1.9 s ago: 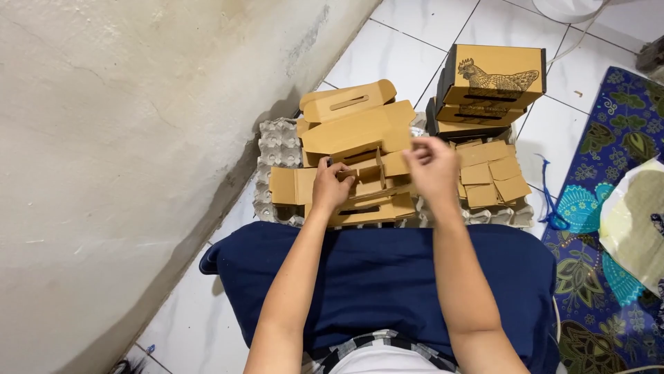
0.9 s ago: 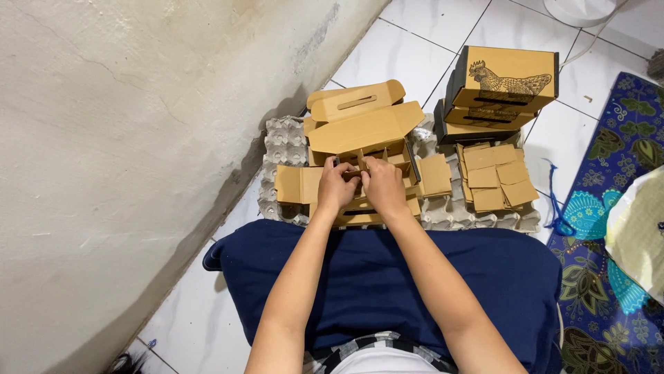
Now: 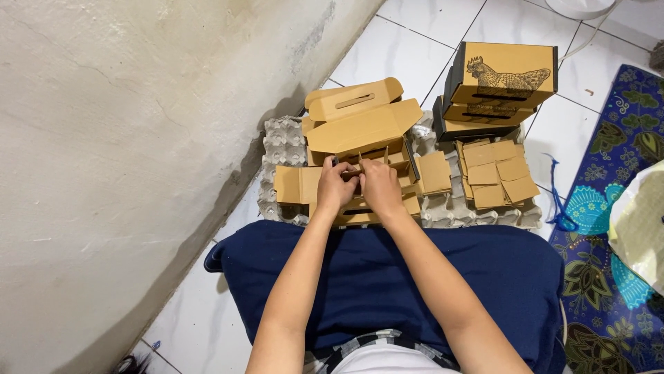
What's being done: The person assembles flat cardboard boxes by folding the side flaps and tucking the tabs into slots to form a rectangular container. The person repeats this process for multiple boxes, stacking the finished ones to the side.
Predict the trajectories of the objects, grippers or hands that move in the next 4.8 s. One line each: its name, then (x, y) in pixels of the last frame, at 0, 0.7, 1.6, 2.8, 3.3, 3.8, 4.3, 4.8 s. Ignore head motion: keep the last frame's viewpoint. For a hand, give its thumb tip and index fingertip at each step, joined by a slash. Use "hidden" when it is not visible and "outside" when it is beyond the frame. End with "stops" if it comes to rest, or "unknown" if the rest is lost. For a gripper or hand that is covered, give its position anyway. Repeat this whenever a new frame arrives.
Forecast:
left hand: (356, 179)/(354, 174) (355, 179)/(354, 175) (365, 171)/(350, 183) (352, 154)/(350, 162) (361, 181)/(361, 157) (365, 184)/(361, 164) (366, 182)/(358, 160) (318, 123)/(305, 126)
right hand: (363, 174)/(361, 165) (363, 165)/(369, 157) (388, 175)/(385, 161) (405, 164)/(404, 156) (385, 174)/(392, 149) (387, 182)/(386, 156) (387, 177)/(387, 151) (423, 118)/(435, 113)

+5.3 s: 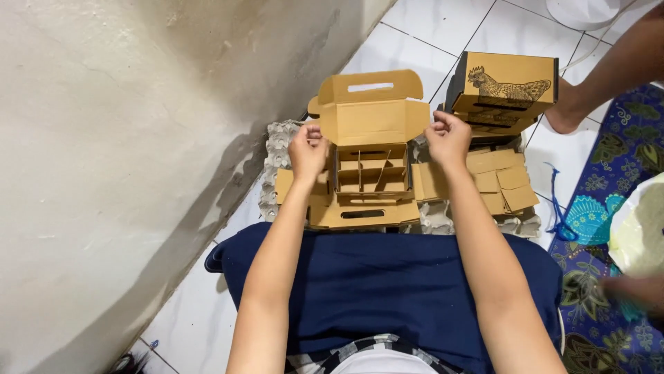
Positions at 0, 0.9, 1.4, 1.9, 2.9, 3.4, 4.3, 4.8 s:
brown cardboard box with chicken print: (372, 161) (371, 167) (370, 168) (372, 169) (373, 168) (372, 169) (370, 177) (370, 180)
left hand: (322, 142)/(319, 132) (334, 170)/(334, 168) (338, 171)/(335, 166) (335, 172)/(332, 160) (337, 175)/(329, 156) (345, 189)/(324, 155) (342, 208)/(346, 172) (335, 209)/(346, 180)
right hand: (428, 131)/(434, 114) (409, 164)/(409, 158) (406, 168)/(408, 162) (406, 170)/(411, 164) (407, 170)/(408, 165) (404, 181)/(433, 141) (395, 208)/(396, 170) (407, 210)/(394, 177)

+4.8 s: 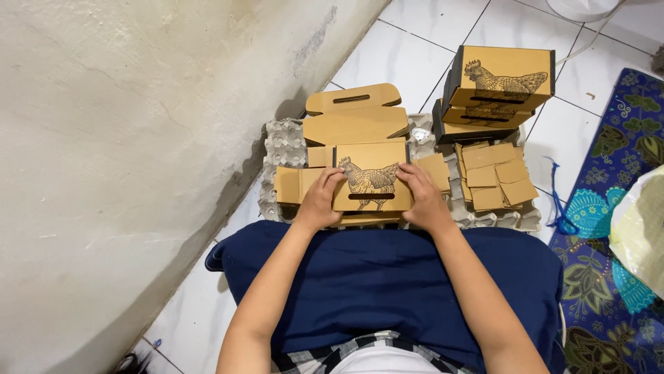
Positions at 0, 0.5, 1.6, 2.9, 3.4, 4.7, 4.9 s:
left hand: (336, 208)/(346, 179) (337, 199)/(348, 171) (360, 191)/(346, 155) (361, 192)/(348, 158) (361, 192)/(348, 170) (359, 191)/(345, 163) (356, 188)/(342, 159)
right hand: (409, 207)/(396, 174) (418, 194)/(397, 164) (419, 149)/(418, 142) (351, 163)/(326, 147) (338, 161)/(332, 172) (390, 192)/(416, 120) (390, 180)/(411, 124)

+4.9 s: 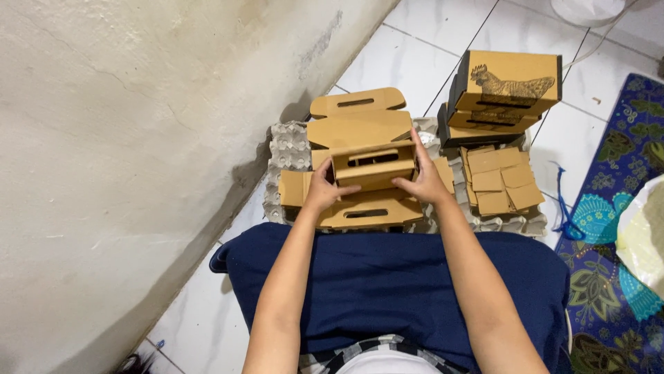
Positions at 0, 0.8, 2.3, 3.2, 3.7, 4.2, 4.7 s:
brown cardboard box with chicken print: (373, 170) (362, 173) (369, 175) (368, 175) (368, 176) (368, 177) (367, 184)
left hand: (358, 190)/(343, 161) (342, 175)/(323, 144) (347, 181)/(329, 152) (346, 176)/(334, 152) (344, 177)/(334, 161) (350, 186)/(336, 171) (363, 191)/(336, 189)
right hand: (392, 182)/(413, 127) (385, 178)/(405, 137) (398, 174)/(409, 142) (389, 170)/(397, 144) (389, 171)/(397, 152) (385, 183)/(396, 160) (369, 183)/(402, 178)

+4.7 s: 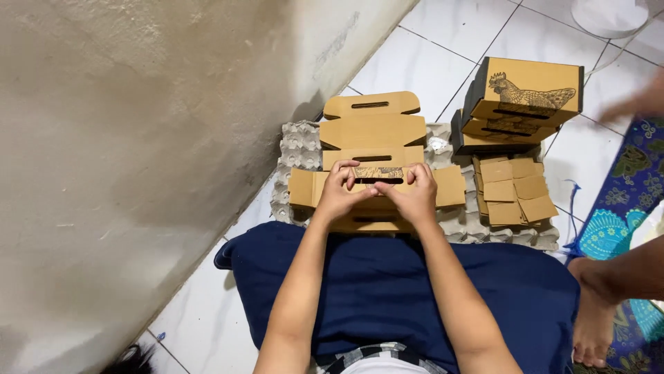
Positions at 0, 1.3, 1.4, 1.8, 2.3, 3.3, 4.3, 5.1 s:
brown cardboard box with chicken print: (378, 187) (377, 186) (377, 186) (379, 189) (377, 187) (379, 175) (386, 169) (382, 170)
left hand: (373, 194)/(346, 190) (354, 177)/(339, 145) (355, 159)/(351, 140) (382, 178)/(379, 158) (353, 178)/(338, 155) (339, 158)/(351, 151) (345, 177)/(340, 147) (339, 168)/(345, 149)
right hand: (380, 186)/(413, 183) (442, 160)/(442, 150) (423, 161)/(427, 135) (359, 199)/(383, 154) (393, 180)/(413, 156) (410, 187)/(416, 155) (434, 187)/(427, 150) (433, 177)/(425, 157)

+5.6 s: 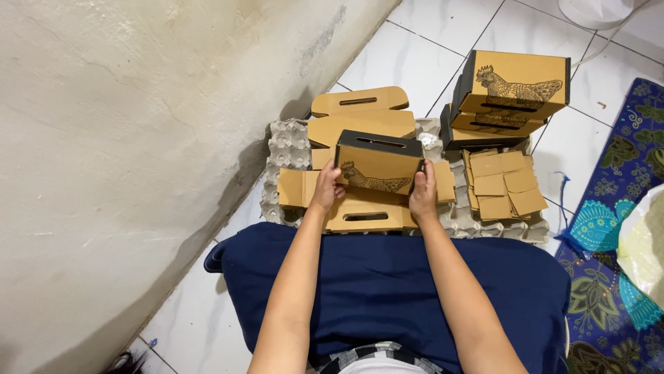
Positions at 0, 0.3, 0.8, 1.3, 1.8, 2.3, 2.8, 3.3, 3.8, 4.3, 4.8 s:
brown cardboard box with chicken print: (379, 163) (380, 164) (378, 163) (393, 159) (404, 160) (403, 149) (405, 148) (364, 147) (350, 166) (390, 160) (496, 95)
left hand: (340, 165)/(346, 158) (340, 165)/(343, 168) (337, 161)/(340, 166) (339, 159)/(346, 154) (353, 171)/(353, 160) (380, 163)/(367, 137) (390, 158)/(369, 137) (317, 152)/(338, 152) (308, 170)/(321, 154) (361, 186)/(347, 148) (437, 138)/(433, 95)
right hand: (424, 173)/(419, 160) (424, 170)/(436, 147) (389, 200)/(424, 148) (414, 180)/(436, 155) (445, 166)/(433, 149) (448, 157)/(420, 152) (450, 153)/(421, 152) (370, 177)/(407, 134) (370, 176)/(393, 149) (415, 160)/(434, 141) (537, 114)/(549, 106)

